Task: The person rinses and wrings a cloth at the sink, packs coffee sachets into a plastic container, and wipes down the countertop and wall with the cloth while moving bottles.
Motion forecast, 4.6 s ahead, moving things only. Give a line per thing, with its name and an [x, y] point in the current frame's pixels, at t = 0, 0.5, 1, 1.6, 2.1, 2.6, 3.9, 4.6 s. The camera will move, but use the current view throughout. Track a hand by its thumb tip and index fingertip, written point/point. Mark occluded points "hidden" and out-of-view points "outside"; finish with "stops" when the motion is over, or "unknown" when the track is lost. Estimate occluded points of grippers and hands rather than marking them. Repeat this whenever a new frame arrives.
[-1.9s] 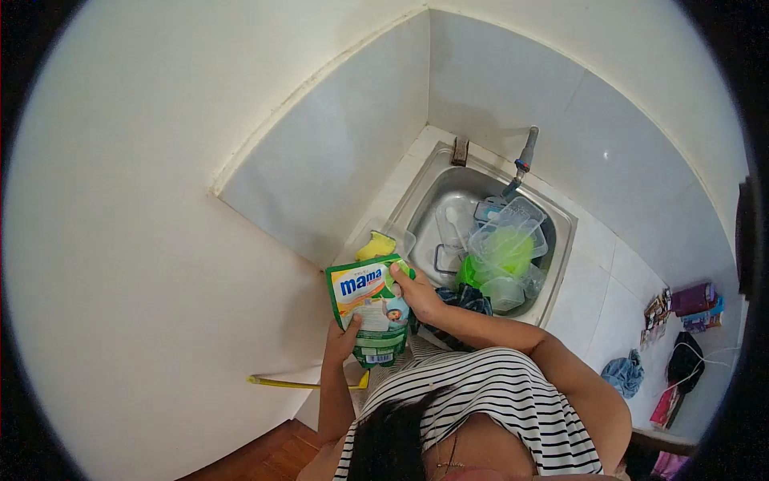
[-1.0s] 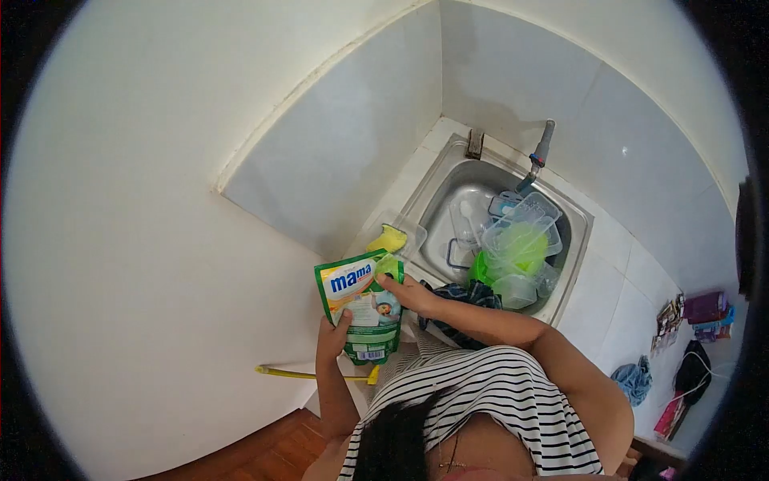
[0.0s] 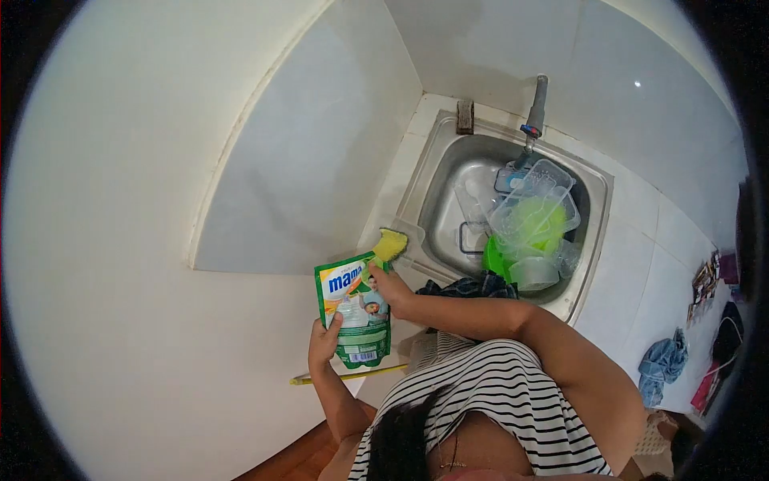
green Mama dish soap pouch: [356, 308] [357, 305] [360, 306] [353, 304] [354, 305] [359, 306] [365, 227] [419, 88]
left hand: [338, 312]/[345, 310] [343, 311]/[341, 302] [344, 309]/[350, 308] [335, 310]/[340, 304] [338, 309]/[341, 303] [340, 309]/[345, 308] [347, 271]/[340, 247] [347, 286]/[355, 274]
right hand: [368, 262]/[360, 278] [357, 267]/[353, 268] [372, 249]/[362, 265] [362, 294]/[356, 294] [367, 275]/[358, 276] [367, 266]/[357, 279] [405, 221]/[404, 224] [425, 111]/[429, 92]

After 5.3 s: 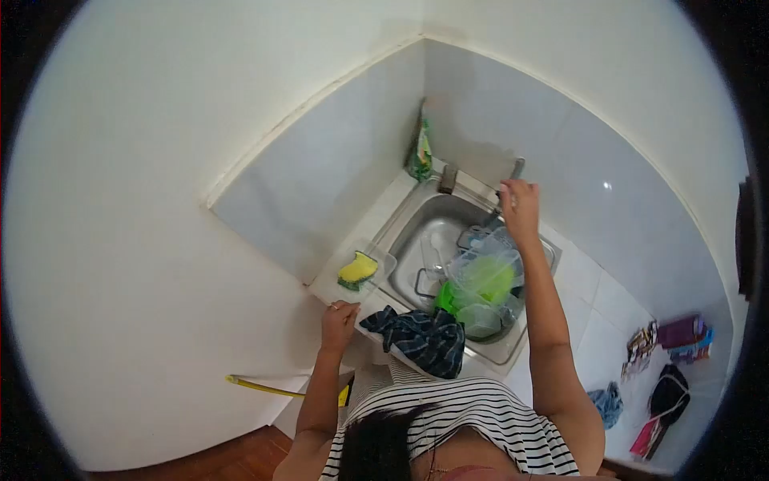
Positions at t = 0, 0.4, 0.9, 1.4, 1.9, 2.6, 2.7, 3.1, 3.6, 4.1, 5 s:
yellow and green sponge: [357, 269] [430, 236] [464, 218] [467, 223] [373, 254] [348, 255] [347, 253] [343, 264] [403, 243] [439, 283] [347, 273]
small clear plastic tub: [364, 268] [431, 240] [464, 223] [467, 226] [383, 261] [354, 266] stops
left hand: [360, 312]/[358, 306] [424, 278]/[427, 274] [471, 255]/[474, 251] [468, 257]/[471, 253] [376, 298]/[378, 293] [351, 274]/[350, 259] [353, 270]/[348, 258] [347, 282]/[350, 265] [416, 263]/[409, 249] [440, 298]/[441, 287] [474, 244]/[475, 238]
right hand: [503, 189]/[503, 184] [497, 194]/[500, 193] [498, 197]/[500, 197] [501, 198]/[499, 185] [498, 197]/[496, 187] [497, 198]/[497, 187] [494, 198]/[494, 187] [497, 209]/[507, 189] [474, 287]/[467, 277] [469, 289]/[465, 285] [491, 189]/[495, 195]

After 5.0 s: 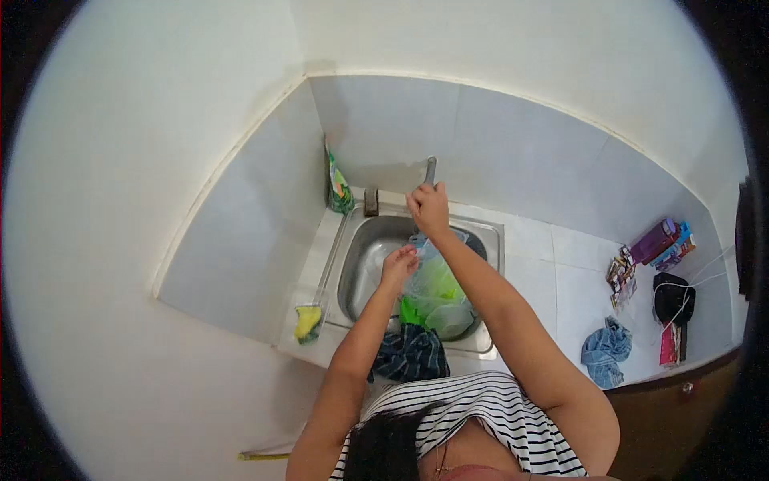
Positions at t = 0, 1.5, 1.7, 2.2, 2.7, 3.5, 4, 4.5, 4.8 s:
clear square plastic container: hidden hidden hidden [621, 327] [621, 327] [597, 313] [578, 317] stops
red ABC coffee sachet: hidden hidden hidden [619, 301] [619, 301] [619, 301] [619, 301] [620, 298] [637, 287]
left hand: [413, 253]/[413, 247] [411, 196]/[401, 186] [409, 194]/[396, 186] [410, 265]/[403, 260] [464, 326]/[455, 321] [545, 329]/[546, 316] [541, 326]/[541, 318] [565, 331]/[564, 326] [575, 327]/[575, 321]
right hand: [408, 197]/[414, 201] [440, 265]/[447, 263] [464, 264]/[470, 262] [604, 339]/[613, 340] [605, 349]/[612, 350] [615, 337]/[615, 332] [621, 315]/[625, 311] [616, 306]/[621, 301] [636, 293]/[635, 292]

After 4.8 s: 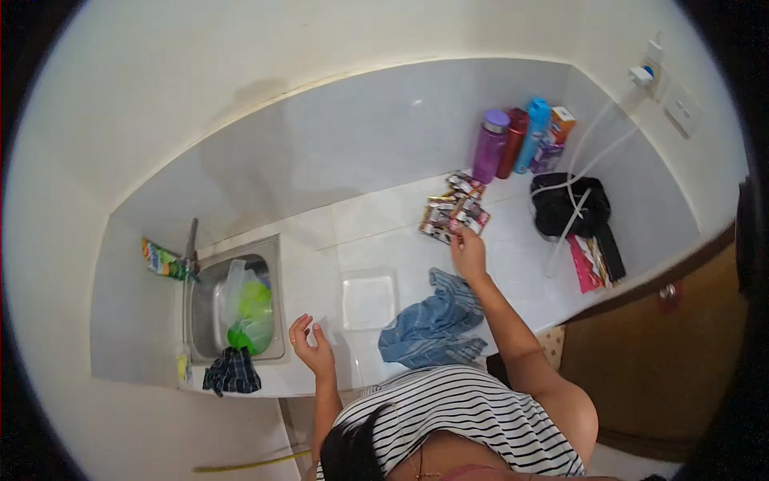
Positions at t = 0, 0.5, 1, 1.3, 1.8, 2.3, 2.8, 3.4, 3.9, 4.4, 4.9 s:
red ABC coffee sachet: [459, 225] [353, 286] [356, 297] [356, 299] [361, 297] [361, 297] hidden hidden hidden hidden hidden
red ABC coffee sachet: hidden [440, 228] [440, 228] [440, 228] [440, 228] [436, 216] [348, 291] [356, 297] [353, 298] stops
red ABC coffee sachet: hidden hidden hidden hidden hidden hidden [432, 217] [432, 217] [432, 217] [435, 215] [376, 273]
left hand: [317, 323]/[313, 317] [337, 301]/[333, 295] [335, 316]/[324, 298] [342, 322]/[330, 301] [348, 325]/[337, 307] [334, 324]/[315, 310] [350, 304]/[345, 297] [332, 314]/[324, 306] [350, 319]/[337, 305] [337, 318]/[325, 306] [338, 306]/[326, 294]
right hand: [455, 236]/[456, 234] [377, 286]/[375, 272] [361, 300]/[364, 269] [367, 302]/[369, 272] [408, 246]/[410, 234] [437, 225]/[437, 217] [358, 294]/[352, 270] [364, 300]/[367, 277] [370, 312]/[367, 290] [432, 238]/[436, 221] [384, 263]/[377, 253]

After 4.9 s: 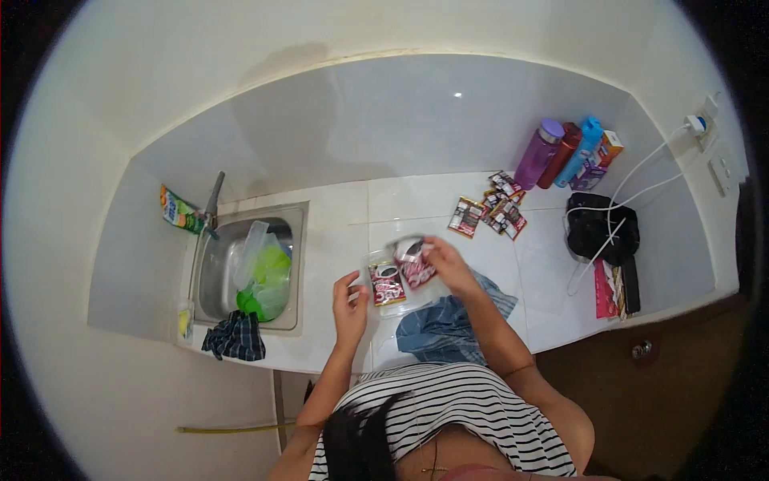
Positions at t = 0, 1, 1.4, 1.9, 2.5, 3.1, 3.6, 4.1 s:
red ABC coffee sachet: [415, 261] [379, 310] [389, 284] [384, 282] [386, 286] [386, 286] [386, 286] hidden
red ABC coffee sachet: [466, 218] [466, 218] [466, 218] [466, 218] [466, 215] [459, 212] [383, 266] [395, 279]
left hand: [368, 288]/[357, 274] [364, 277]/[363, 287] [344, 274]/[349, 273] [353, 287]/[352, 280] [346, 291]/[340, 282] [351, 291]/[347, 282] [367, 277]/[360, 261] [349, 288]/[343, 275]
right hand: [422, 252]/[416, 240] [380, 310]/[385, 308] [402, 284]/[403, 279] [394, 290]/[397, 261] [456, 230]/[458, 219] [471, 216]/[471, 218] [414, 254]/[412, 246] [403, 274]/[410, 257]

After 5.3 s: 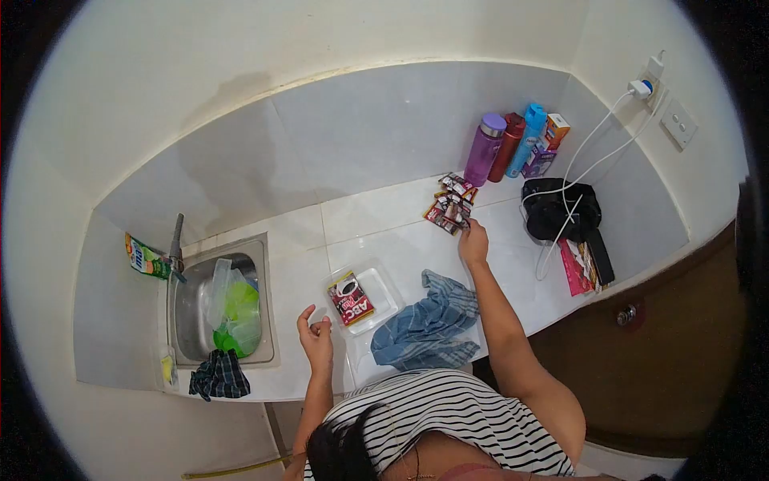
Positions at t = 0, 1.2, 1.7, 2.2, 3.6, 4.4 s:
red ABC coffee sachet: [457, 216] [348, 294] [347, 298] [348, 300] hidden hidden
red ABC coffee sachet: hidden [447, 215] [447, 215] [448, 213] [346, 294] [344, 297]
right hand: [465, 232]/[468, 219] [362, 293]/[366, 285] [359, 297]/[357, 289] [449, 227]/[457, 209] [362, 288]/[365, 275] [413, 226]/[417, 217]

